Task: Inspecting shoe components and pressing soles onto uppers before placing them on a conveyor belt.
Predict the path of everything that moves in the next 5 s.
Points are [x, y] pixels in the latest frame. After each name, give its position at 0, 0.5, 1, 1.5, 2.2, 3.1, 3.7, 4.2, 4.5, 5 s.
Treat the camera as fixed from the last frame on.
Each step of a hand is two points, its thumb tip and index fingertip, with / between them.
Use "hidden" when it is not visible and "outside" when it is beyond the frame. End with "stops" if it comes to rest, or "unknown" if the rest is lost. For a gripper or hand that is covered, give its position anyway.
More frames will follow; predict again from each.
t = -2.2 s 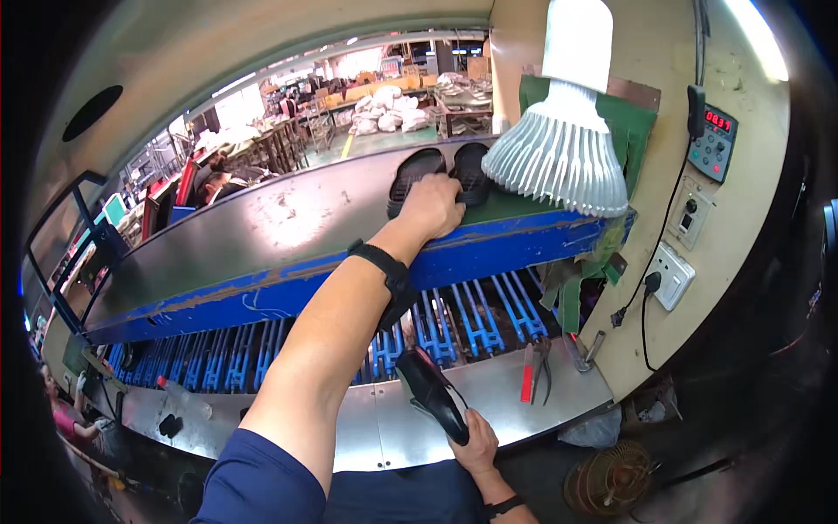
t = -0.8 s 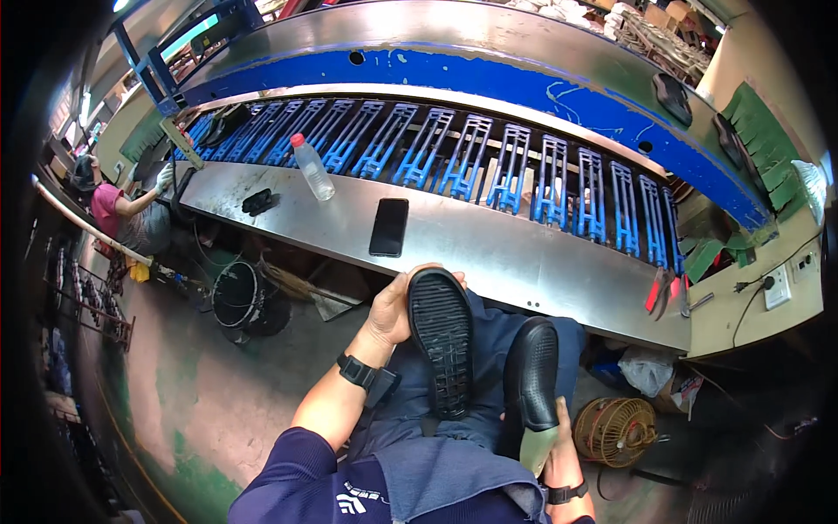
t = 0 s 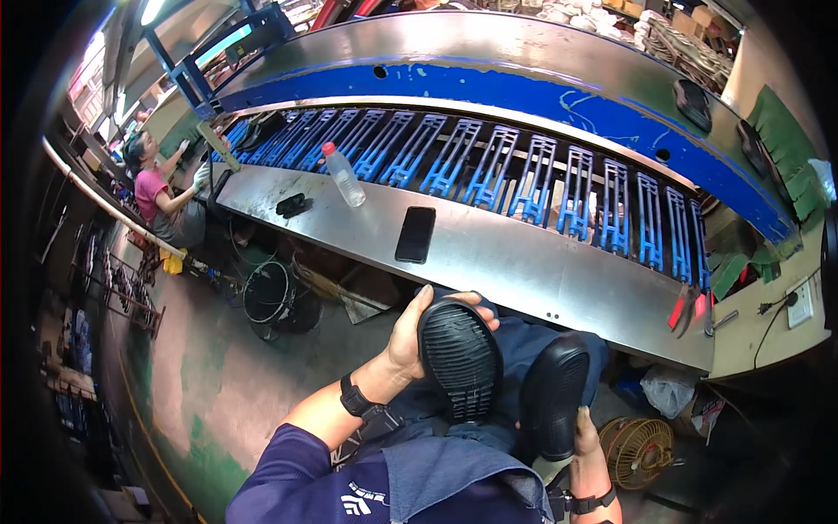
black rubber sole: [461, 360] [512, 376] [515, 377] [517, 392] [544, 384] [570, 362] [519, 356] [540, 379] [530, 374] [527, 377]
black shoe upper on last: [553, 403] [515, 428] [515, 427] [515, 434] [559, 412] [588, 392] [479, 382] [493, 390] [491, 402] [490, 388]
left hand: [423, 282]/[480, 297] [500, 354]/[547, 360] [505, 360]/[549, 363] [507, 382]/[555, 373] [559, 426]/[572, 345] [568, 419]/[576, 323] [469, 341]/[510, 327] [516, 362]/[500, 282] [516, 359]/[501, 288] [495, 324]/[526, 328]
right hand: [583, 411]/[538, 395] [556, 427]/[510, 399] [557, 423]/[513, 398] [561, 430]/[512, 404] [586, 414]/[536, 390] [613, 380]/[566, 354] [516, 361]/[532, 307] [547, 359]/[534, 316] [521, 377]/[537, 331] [526, 445]/[531, 407]

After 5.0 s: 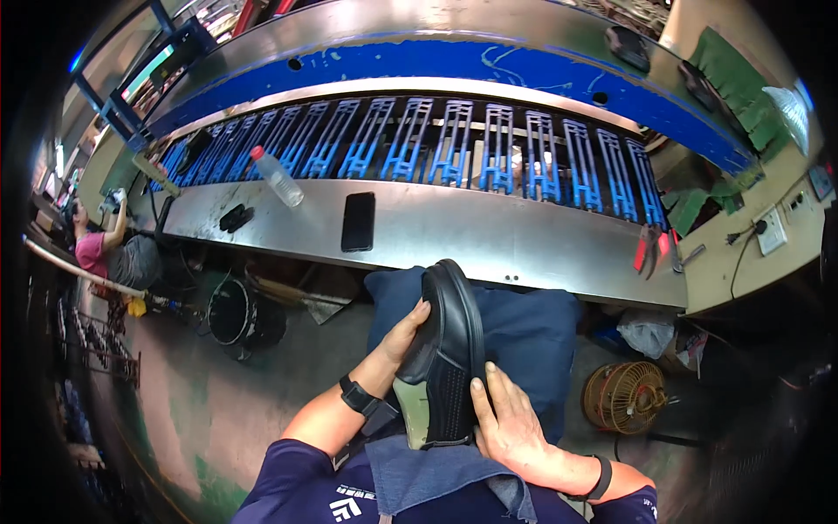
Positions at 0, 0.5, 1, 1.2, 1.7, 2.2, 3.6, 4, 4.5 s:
black rubber sole: [469, 347] [483, 360] [488, 375] [496, 365] [492, 301] [503, 332] [511, 289] [503, 285] [495, 309]
black shoe upper on last: [432, 364] [486, 303] [487, 319] [495, 312] [490, 283] [505, 300] [497, 334] [492, 335] [470, 345]
left hand: [426, 297]/[462, 296] [437, 295]/[465, 291] [478, 424]/[482, 419] [476, 410]/[485, 403] [484, 307]/[485, 298] [493, 352]/[500, 317] [512, 312]/[502, 273] [505, 315]/[480, 276] [479, 342]/[462, 308]
right hand: [484, 418]/[477, 378] [487, 293]/[484, 281] [521, 434]/[516, 424] [513, 411]/[513, 396] [499, 303]/[508, 292] [528, 332]/[502, 307] [517, 306]/[521, 274] [517, 304]/[526, 277] outside

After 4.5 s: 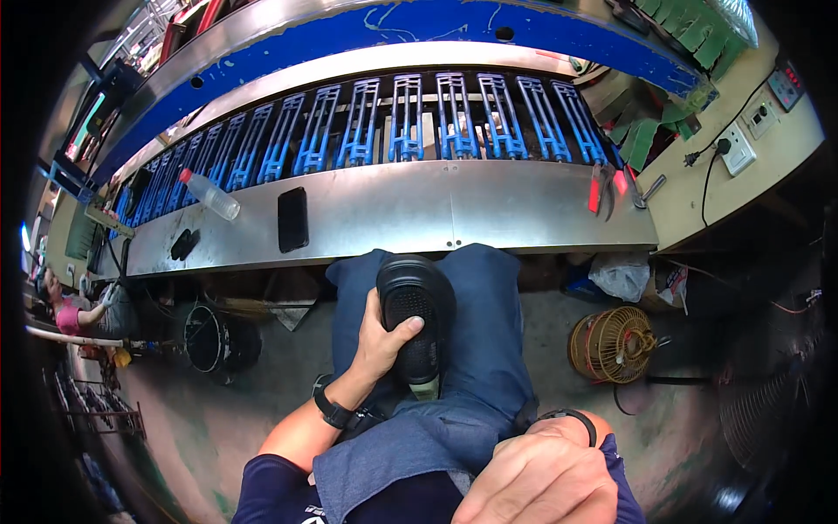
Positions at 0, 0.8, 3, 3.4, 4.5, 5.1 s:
black rubber sole: [432, 282] [423, 275] hidden hidden [304, 147] [304, 147]
black shoe upper on last: [412, 325] [431, 336] hidden hidden [297, 127] [297, 127]
black rubber sole: outside outside outside outside [311, 326] [343, 341]
black shoe upper on last: hidden hidden [550, 146] [493, 209] [497, 346] [411, 391]
left hand: [419, 319]/[399, 287] [441, 326]/[397, 271] [526, 8]/outside [483, 36]/[483, 16] [268, 257]/[325, 258] [314, 298]/[377, 298]
right hand: outside [420, 304]/[427, 256] [556, 152]/[549, 157] [513, 253]/[525, 245] [537, 324]/[473, 342] [446, 363]/[396, 360]

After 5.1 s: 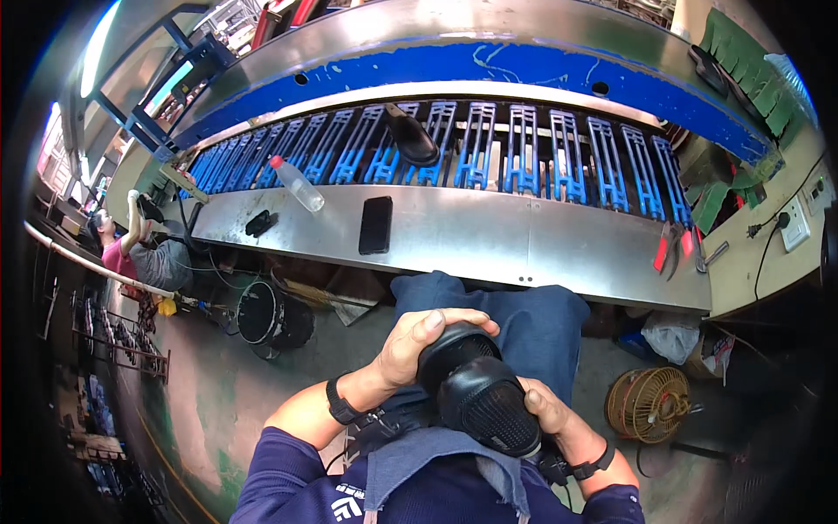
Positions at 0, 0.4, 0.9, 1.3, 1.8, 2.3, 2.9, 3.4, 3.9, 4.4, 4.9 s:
black rubber sole: [454, 354] [467, 368] [473, 370] [476, 377] [474, 390] [539, 356] [549, 356] [560, 370] [494, 310] [474, 337] [497, 344]
black shoe upper on last: [490, 409] [494, 414] [496, 413] [498, 420] [507, 416] [567, 382] [570, 393] [574, 408] [455, 331] [436, 371] [463, 354]
left hand: [433, 310]/[484, 320] [455, 342]/[500, 344] [464, 348]/[506, 345] [467, 358]/[508, 355] [488, 419]/[503, 352] [536, 407]/[534, 322] [533, 376]/[568, 317] [548, 414]/[581, 335] [429, 299]/[468, 291] [404, 321]/[461, 310] [442, 300]/[481, 308]
right hand: [532, 389]/[478, 378] [536, 400]/[483, 387] [537, 397]/[485, 388] [537, 401]/[487, 396] [539, 402]/[491, 394] [597, 361]/[542, 348] [592, 366]/[543, 347] [589, 366]/[547, 353] [478, 386]/[496, 341] [478, 344]/[474, 298] [506, 405]/[501, 368]

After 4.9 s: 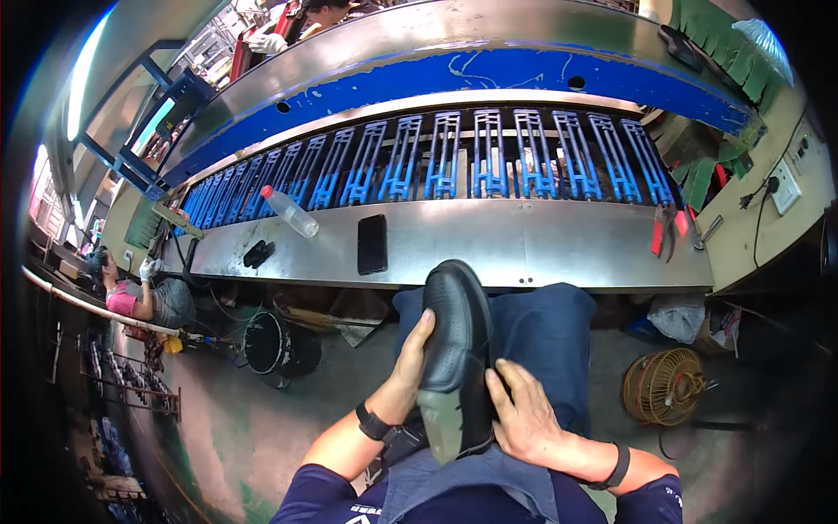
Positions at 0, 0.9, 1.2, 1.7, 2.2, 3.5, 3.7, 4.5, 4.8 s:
black rubber sole: [482, 347] [487, 362] [495, 334] [496, 256] [502, 285] [505, 285] [505, 277] [506, 273] [494, 289]
black shoe upper on last: [449, 360] [498, 308] [500, 295] [498, 264] [505, 286] [504, 350] [506, 339] [511, 331] [501, 350]
left hand: [424, 310]/[465, 314] [479, 390]/[482, 379] [481, 406]/[483, 397] [498, 306]/[495, 295] [502, 348]/[503, 309] [512, 321]/[500, 274] [513, 308]/[500, 273] [519, 305]/[494, 269] [505, 324]/[469, 287]
right hand: [498, 407]/[485, 370] [501, 389]/[503, 378] [512, 405]/[516, 394] [507, 308]/[520, 293] [528, 322]/[508, 302] [515, 313]/[528, 269] [515, 301]/[521, 269] [525, 298]/[522, 275] [514, 317]/[529, 279]

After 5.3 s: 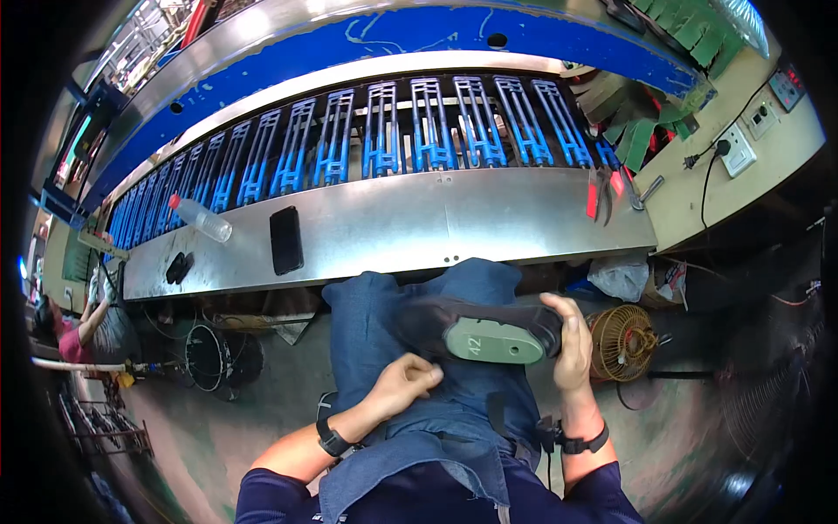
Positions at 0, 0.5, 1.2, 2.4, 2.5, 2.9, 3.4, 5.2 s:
black rubber sole: [478, 310] [487, 262] hidden [307, 148] stops
black shoe upper on last: [482, 333] [464, 256] [329, 158] [306, 136] stops
black rubber sole: hidden hidden [636, 31] hidden hidden [437, 123] [350, 336] [386, 364]
black shoe upper on last: hidden hidden hidden [509, 211] [509, 211] [514, 220] [509, 325] [401, 414]
left hand: [426, 358]/[429, 344] [460, 268]/[442, 230] [376, 182]/[371, 158] [619, 34]/[609, 30] [609, 28]/[603, 19] [437, 250]/[438, 237] [311, 310]/[299, 299] [313, 364]/[386, 338]
right hand: [569, 319]/[537, 304] [549, 193]/[523, 205] [561, 132]/[571, 129] [760, 145]/[759, 121] [760, 144]/[759, 120] [550, 249]/[570, 220] [509, 261]/[527, 225] [440, 391]/[405, 374]

